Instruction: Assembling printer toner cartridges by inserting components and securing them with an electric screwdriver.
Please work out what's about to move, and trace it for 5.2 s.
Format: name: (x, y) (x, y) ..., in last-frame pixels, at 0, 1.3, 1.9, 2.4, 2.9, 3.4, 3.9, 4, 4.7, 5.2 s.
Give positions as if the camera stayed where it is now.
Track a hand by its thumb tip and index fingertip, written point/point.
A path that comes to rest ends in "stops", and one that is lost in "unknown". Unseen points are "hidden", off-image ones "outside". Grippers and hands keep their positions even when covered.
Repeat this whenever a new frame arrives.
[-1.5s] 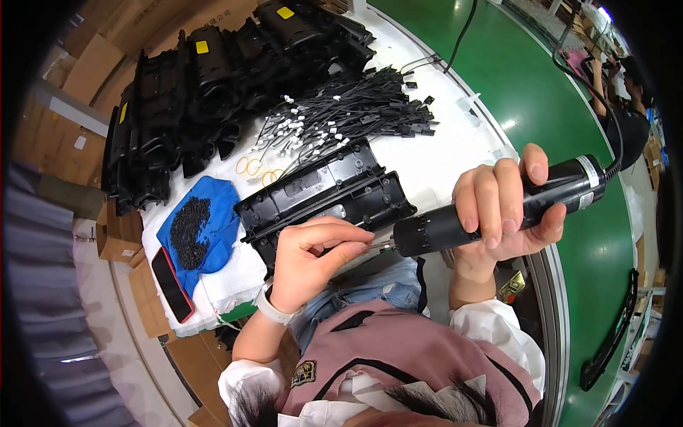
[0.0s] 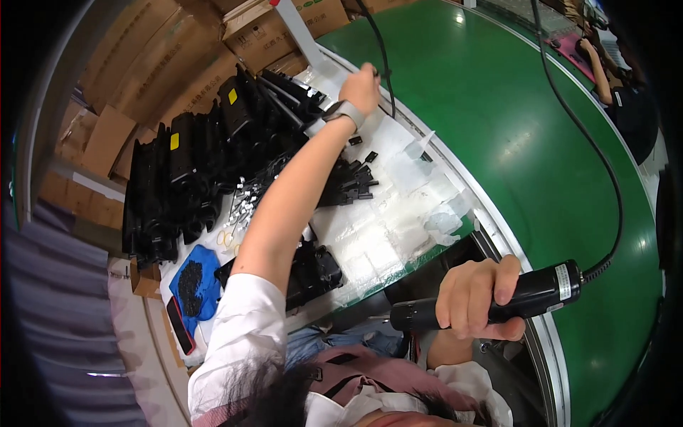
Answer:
black electric screwdriver: (486, 302) (366, 335) (281, 319) (278, 309) (272, 301) (261, 296) (261, 315) (263, 317) (259, 343) (245, 333)
black wire with white connector: hidden (225, 210) (252, 269) (236, 271) (208, 261) (208, 264) (209, 268) (215, 267) (203, 263) (203, 263)
black wire with white connector: hidden (206, 222) (233, 272) (211, 258) (201, 255) (191, 252) (181, 249) (189, 254) (211, 257) hidden
left hand: (375, 81)/(371, 74) (233, 212)/(233, 205) (252, 271)/(251, 265) (234, 258)/(234, 248) (254, 258)/(255, 251) (221, 249)/(219, 243) (199, 246)/(209, 230) (208, 256)/(217, 237) (233, 250)/(231, 241) (264, 251)/(253, 252)
right hand: (519, 329)/(503, 292) (400, 390)/(378, 334) (279, 387)/(253, 326) (278, 373)/(260, 311) (275, 356)/(260, 295) (277, 355)/(251, 300) (277, 372)/(253, 318) (280, 376)/(255, 324) (267, 411)/(236, 365) (247, 401)/(218, 362)

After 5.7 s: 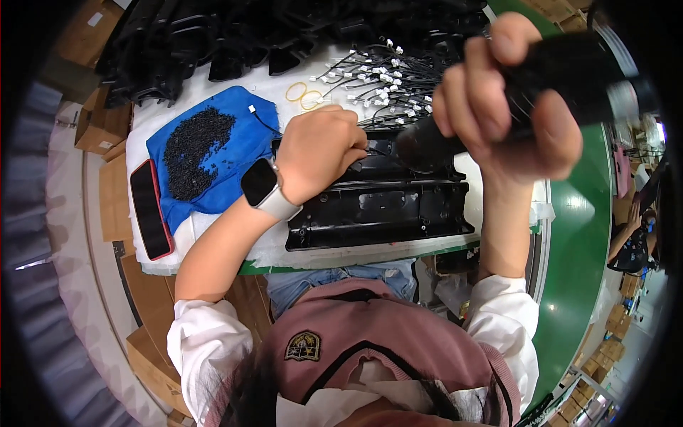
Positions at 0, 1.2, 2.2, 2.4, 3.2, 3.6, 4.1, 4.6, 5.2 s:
black electric screwdriver: (512, 105) (432, 49) (496, 73) (496, 76) (543, 76) (523, 74) (489, 52) (552, 89) (534, 105)
left hand: (363, 153)/(354, 145) (362, 150)/(356, 146) (112, 294)/(51, 154) (85, 291)/(41, 210) unknown
right hand: (569, 130)/(517, 52) (387, 129)/(387, 82) (563, 71)/(488, 15) (551, 71)/(476, 15) (556, 99)/(507, 36) (543, 89)/(493, 30) (490, 75)/(435, 21) (611, 121)/(529, 20) (632, 157)/(566, 44)

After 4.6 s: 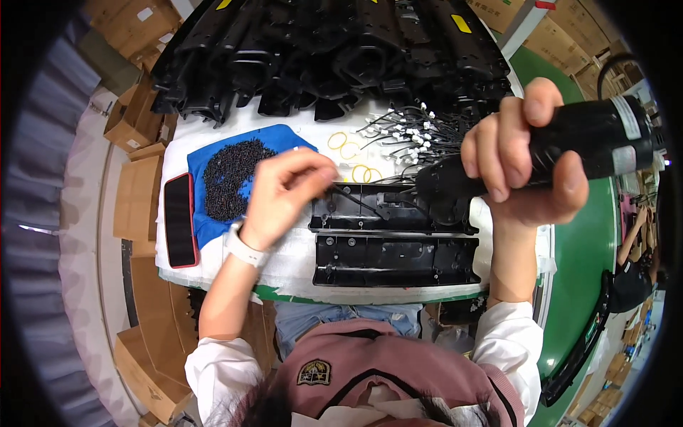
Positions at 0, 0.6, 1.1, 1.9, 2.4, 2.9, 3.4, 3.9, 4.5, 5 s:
black electric screwdriver: (534, 153) (520, 165) (514, 163) (495, 144) (452, 118) (437, 111) (492, 135) (486, 141) (555, 152) (569, 150)
black wire with white connector: (347, 195) (347, 195) (347, 195) (347, 195) (347, 195) (347, 195) (347, 195) (347, 195) (316, 172) (286, 135)
left hand: (326, 170)/(330, 171) (363, 187)/(373, 193) (371, 197)/(380, 195) (364, 196)/(371, 187) (315, 158)/(331, 155) (340, 170)/(341, 170) (361, 192)/(360, 190) (367, 211)/(365, 201) (380, 210)/(387, 202) (292, 158)/(290, 121)
right hand: (575, 169)/(524, 101) (592, 191)/(547, 117) (582, 185)/(537, 116) (551, 138)/(502, 97) (409, 132)/(403, 111) (377, 142)/(388, 128) (554, 119)/(499, 78) (557, 123)/(501, 85) (627, 154)/(592, 99) (647, 166)/(624, 113)

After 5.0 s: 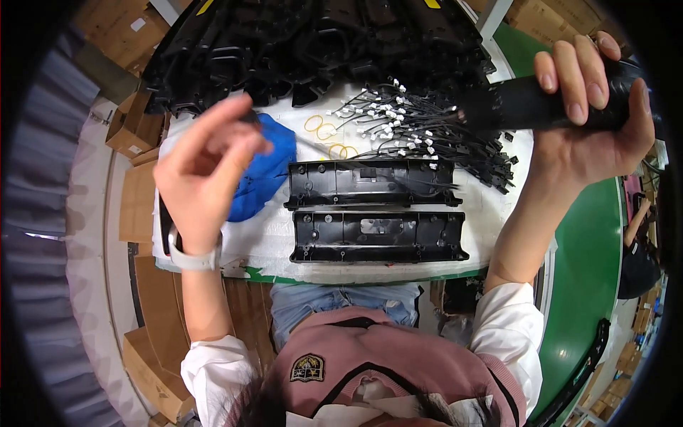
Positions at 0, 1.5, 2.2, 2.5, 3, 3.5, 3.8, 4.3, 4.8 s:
black electric screwdriver: (550, 101) (454, 144) (436, 153) (440, 166) (468, 172) (479, 178) (477, 182) (447, 156) (433, 153)
left hand: (255, 139)/(251, 105) (368, 230)/(368, 228) (368, 226)/(365, 228) (360, 229)/(359, 228) (239, 151)/(232, 152) (316, 189)/(320, 179) (354, 221)/(360, 211) (358, 229)/(354, 197) (349, 222)/(351, 204)

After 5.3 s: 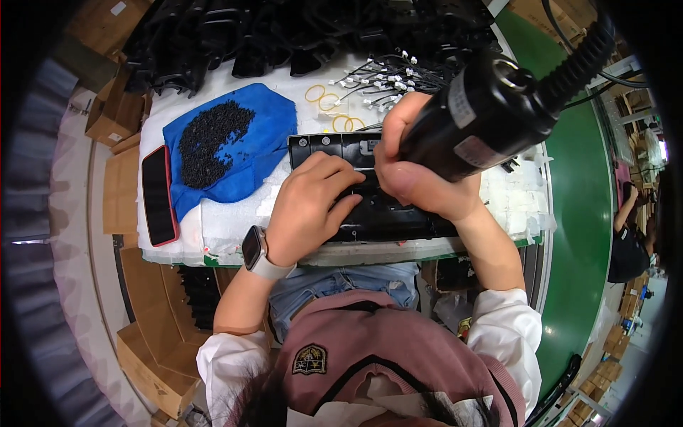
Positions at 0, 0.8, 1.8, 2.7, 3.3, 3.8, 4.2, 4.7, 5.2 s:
black electric screwdriver: (459, 128) (551, 172) hidden (542, 187) stops
black plastic cartridge shell: (363, 153) (377, 175) (211, 317) hidden hidden hidden hidden hidden hidden
black plastic cartridge shell: (379, 216) (386, 233) (210, 326) hidden hidden hidden hidden hidden hidden
black plastic cartridge shell: outside outside outside outside outside outside outside outside (382, 176)
left hand: (354, 198)/(358, 180) (352, 218)/(351, 206) (221, 322)/(226, 327) (200, 292)/(200, 288) (250, 199)/(250, 191) (269, 193)/(269, 187) (268, 195)/(269, 190) (267, 192)/(269, 187) (355, 234)/(359, 192)
right hand: (381, 173)/(396, 142) (538, 166)/(554, 154) (224, 249)/(212, 250) (229, 274)/(219, 266) (463, 2)/outside outside outside outside (432, 215)/(442, 201)

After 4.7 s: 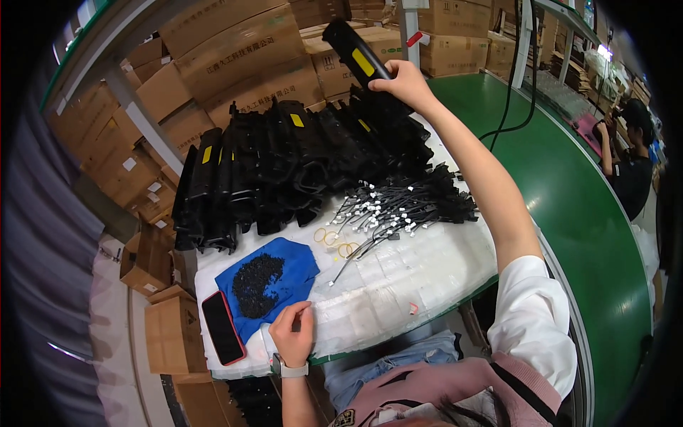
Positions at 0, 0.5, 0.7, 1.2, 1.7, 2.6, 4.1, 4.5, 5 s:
black electric screwdriver: (505, 211) (505, 211) (505, 211) (505, 211) (505, 211) (508, 201) (529, 252) (541, 259) (541, 262)
black plastic cartridge shell: (368, 67) (385, 273) (387, 274) (381, 261) stops
black plastic cartridge shell: (390, 120) (390, 120) (390, 120) (386, 92) (401, 301) (389, 301) stops
left hand: (307, 310)/(307, 306) (377, 318)/(367, 288) (376, 307)/(374, 288) (362, 294)/(360, 273) (255, 288)/(247, 289) (295, 276)/(293, 272) (428, 202)/(432, 194) (427, 182)/(422, 177) (423, 167)/(422, 157)
right hand: (372, 88)/(386, 83) (424, 282)/(425, 269) (388, 179)/(394, 168) (405, 119)/(405, 108) (455, 300)/(442, 293) (499, 195)/(503, 184) (565, 253)/(544, 231) (568, 267)/(548, 247) (566, 266)/(547, 247)

